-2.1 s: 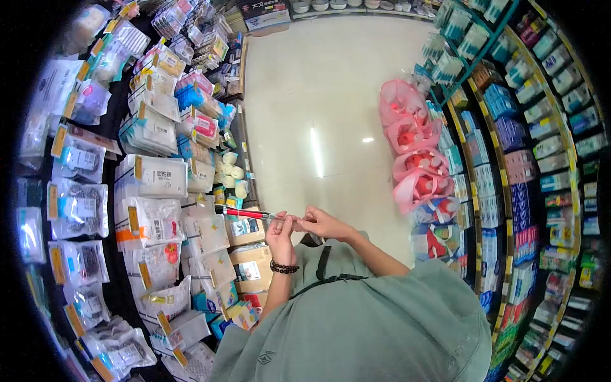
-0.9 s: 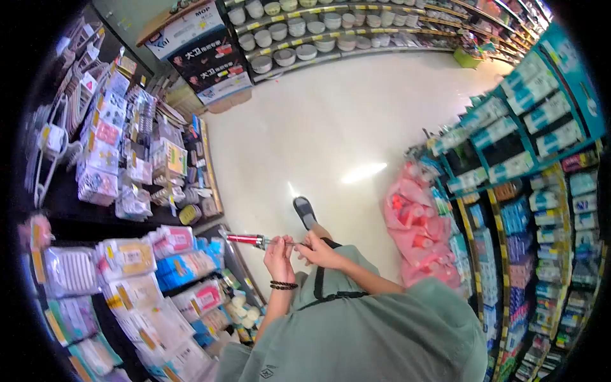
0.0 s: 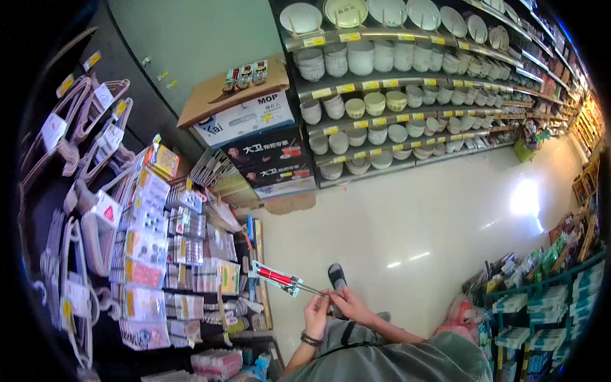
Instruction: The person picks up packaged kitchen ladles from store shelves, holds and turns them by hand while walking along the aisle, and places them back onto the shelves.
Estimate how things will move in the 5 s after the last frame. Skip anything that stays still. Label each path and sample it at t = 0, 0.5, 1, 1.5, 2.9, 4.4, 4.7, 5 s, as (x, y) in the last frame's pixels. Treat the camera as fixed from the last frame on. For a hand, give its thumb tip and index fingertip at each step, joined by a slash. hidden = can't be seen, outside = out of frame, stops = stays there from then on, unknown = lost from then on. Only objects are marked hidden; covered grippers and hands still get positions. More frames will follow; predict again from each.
red-handled ladle pack on light blue card: (289, 283) (246, 171) (213, 113) (208, 88) (308, 174) outside hidden hidden
left hand: (326, 296)/(329, 292) (273, 182)/(275, 184) (228, 125)/(228, 127) (210, 97)/(210, 99) (279, 182)/(293, 180) outside outside unknown
right hand: (332, 294)/(339, 298) (282, 191)/(293, 192) (238, 126)/(243, 129) (217, 95)/(219, 100) (294, 175)/(311, 176) outside unknown

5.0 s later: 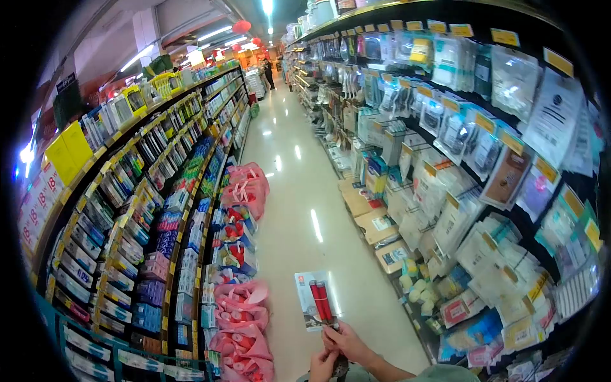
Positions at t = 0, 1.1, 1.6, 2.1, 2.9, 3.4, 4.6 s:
red-handled ladle pack on light blue card: (325, 315) (275, 173) (272, 149) (282, 129) (279, 111) (285, 106) (306, 90)
left hand: (337, 349)/(344, 354) (280, 191)/(284, 196) (273, 164)/(276, 168) (279, 140)/(282, 141) (278, 118)/(279, 119) (282, 112)/(283, 113) (308, 86)/(307, 84)
right hand: (324, 328)/(327, 337) (275, 172)/(274, 176) (271, 144)/(269, 145) (280, 125)/(279, 128) (278, 108)/(278, 110) (285, 102)/(287, 103) (306, 92)/(307, 93)

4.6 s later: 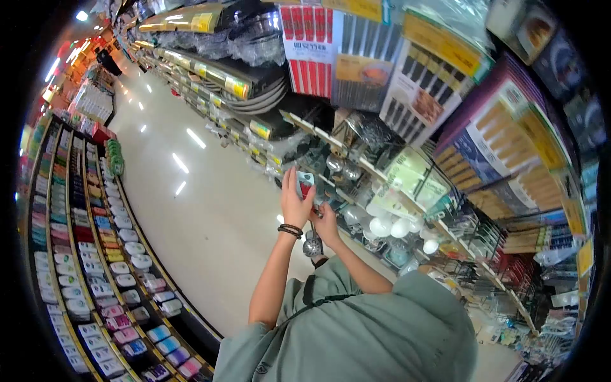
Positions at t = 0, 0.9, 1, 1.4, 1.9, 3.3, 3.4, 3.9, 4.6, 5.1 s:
red-handled ladle pack on light blue card: (308, 203) (309, 146) (310, 146) (307, 137) (308, 129) hidden hidden hidden hidden hidden
left hand: (314, 188)/(293, 168) (309, 135)/(297, 122) (309, 137)/(297, 123) (310, 135)/(297, 121) (313, 128)/(306, 112) (263, 246)/(269, 254) (263, 248)/(259, 259) (248, 270)/(249, 271) (271, 272)/(270, 260) (329, 311)/(332, 299)
right hand: (307, 210)/(318, 212) (308, 152)/(318, 158) (307, 153)/(318, 159) (309, 151)/(318, 155) (312, 143)/(316, 142) (316, 176)/(326, 164) (318, 183)/(329, 171) (314, 219)/(326, 211) (357, 316)/(364, 317) (345, 374)/(343, 374)

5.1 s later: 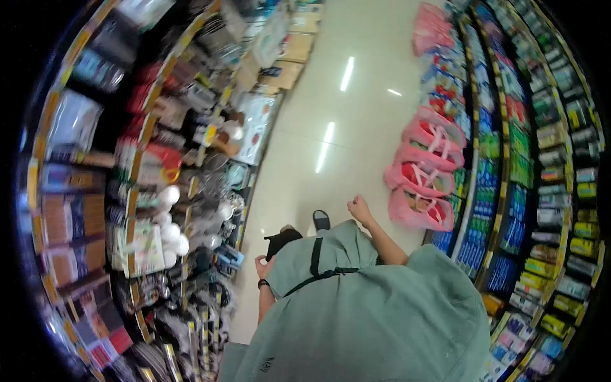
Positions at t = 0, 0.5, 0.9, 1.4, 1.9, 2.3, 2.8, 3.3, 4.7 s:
left hand: (274, 256)/(263, 256) (319, 163)/(306, 158) (338, 101)/(328, 97) (343, 53)/(339, 49) (363, 8)/(354, 5) outside outside outside outside
right hand: (350, 202)/(353, 202) (399, 217)/(396, 219) (410, 111)/(412, 118) (409, 103)/(407, 107) (409, 17)/(407, 19) (400, 14)/(401, 18) outside/(395, 1) outside outside

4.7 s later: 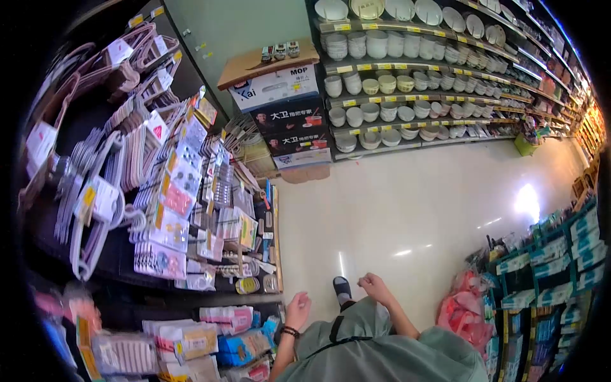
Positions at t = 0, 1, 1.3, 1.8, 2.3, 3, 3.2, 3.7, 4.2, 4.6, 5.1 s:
red-handled ladle pack on white card with yellow label: (293, 50) (293, 50) (293, 50) (293, 50) (298, 50) (244, 131) (245, 175) (269, 264) (261, 341) (286, 369) outside
left hand: (310, 301)/(306, 294) (301, 95)/(301, 92) (300, 70)/(299, 66) (295, 48)/(294, 43) (295, 52)/(296, 49) (277, 125)/(252, 128) (283, 147)/(258, 170) (293, 201)/(283, 231) (297, 316)/(301, 324) (354, 282)/(359, 269) (378, 320)/(378, 308)
right hand: (360, 280)/(364, 285) (313, 92)/(314, 95) (310, 71)/(307, 73) (304, 55)/(306, 55) (301, 53)/(303, 54) (257, 123)/(255, 128) (262, 154)/(257, 159) (277, 227)/(278, 232) (261, 318)/(262, 319) (280, 354)/(281, 356) outside

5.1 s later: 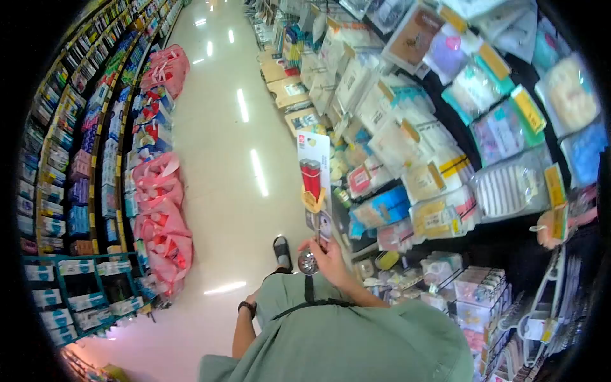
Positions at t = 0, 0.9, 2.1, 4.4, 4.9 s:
red-handled ladle pack on white card with yellow label: (313, 201) (266, 135) (277, 81) hidden (231, 37)
left hand: (259, 292)/(262, 301) (235, 244)/(234, 257) (217, 189)/(219, 186) unknown
right hand: (311, 242)/(308, 233) (258, 157)/(258, 155) (267, 86)/(269, 89) unknown

